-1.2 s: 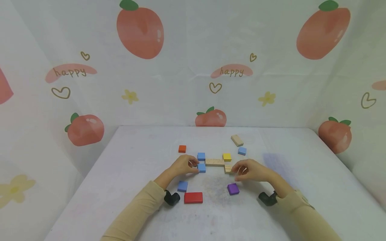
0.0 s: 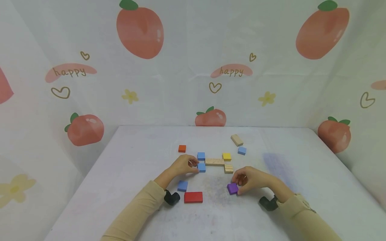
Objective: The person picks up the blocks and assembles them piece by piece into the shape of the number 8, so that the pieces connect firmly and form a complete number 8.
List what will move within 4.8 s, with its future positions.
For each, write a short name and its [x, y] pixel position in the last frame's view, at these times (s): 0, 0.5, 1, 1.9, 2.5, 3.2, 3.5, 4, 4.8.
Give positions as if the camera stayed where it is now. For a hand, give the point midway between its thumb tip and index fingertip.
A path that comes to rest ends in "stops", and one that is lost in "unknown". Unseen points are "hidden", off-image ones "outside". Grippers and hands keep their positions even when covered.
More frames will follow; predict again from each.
purple square block: [233, 189] [232, 183] [230, 180] [229, 177] stops
left hand: [197, 169] [197, 169] [197, 169] [197, 169] [197, 169] [196, 168] [193, 169] [186, 176] [180, 187]
right hand: [235, 191] [234, 186] [232, 182] stops

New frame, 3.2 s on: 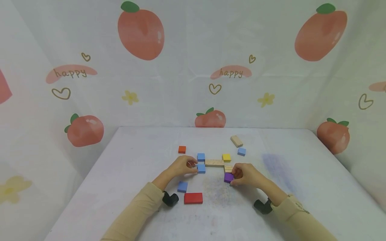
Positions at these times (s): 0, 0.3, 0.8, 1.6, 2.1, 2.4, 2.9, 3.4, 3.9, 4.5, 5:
blue square block: [182, 187] [182, 187] [182, 187] [182, 187] [183, 187] [183, 185] [185, 179] [191, 175] [198, 177] [202, 178] [203, 178]
left hand: [196, 169] [193, 169] [186, 177] [179, 188] [178, 189] [179, 187] [181, 180] [188, 177] [196, 179] [200, 180] [200, 181]

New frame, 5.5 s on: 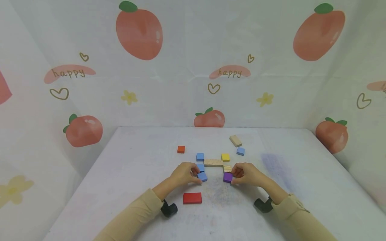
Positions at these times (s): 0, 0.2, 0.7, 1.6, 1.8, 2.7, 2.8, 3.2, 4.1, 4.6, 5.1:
left hand: [199, 180] [198, 180] [197, 179] [197, 179] [197, 179] [194, 178] [193, 179] [189, 188] [186, 201] [186, 199] [187, 195]

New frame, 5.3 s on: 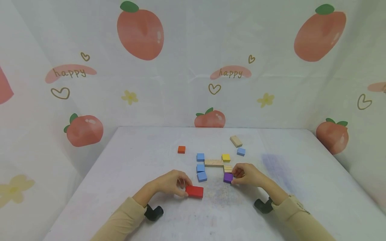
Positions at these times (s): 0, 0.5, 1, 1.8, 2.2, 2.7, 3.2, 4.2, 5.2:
red rectangular block: [194, 191] [199, 184] [205, 181] [215, 181] stops
left hand: [188, 193] [192, 187] [199, 183] [208, 183] stops

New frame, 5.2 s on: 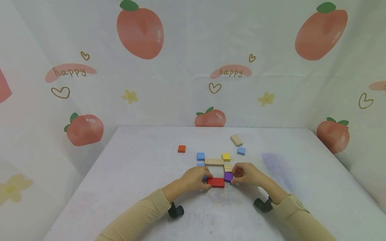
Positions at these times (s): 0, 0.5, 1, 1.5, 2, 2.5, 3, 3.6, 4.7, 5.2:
left hand: [210, 184] [206, 180] [198, 178] [199, 178] [199, 178] [195, 168] stops
right hand: [231, 180] [231, 180] [231, 180] [231, 180] [231, 180] [234, 174] [243, 155] stops

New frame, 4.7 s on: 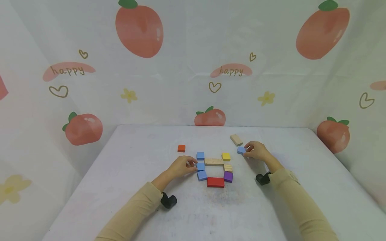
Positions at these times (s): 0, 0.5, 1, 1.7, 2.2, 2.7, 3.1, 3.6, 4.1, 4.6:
blue square block: [241, 151] [241, 150] [238, 149] [229, 148] [226, 148] [225, 149] stops
right hand: [244, 152] [243, 153] [240, 150] [231, 148] [228, 148] stops

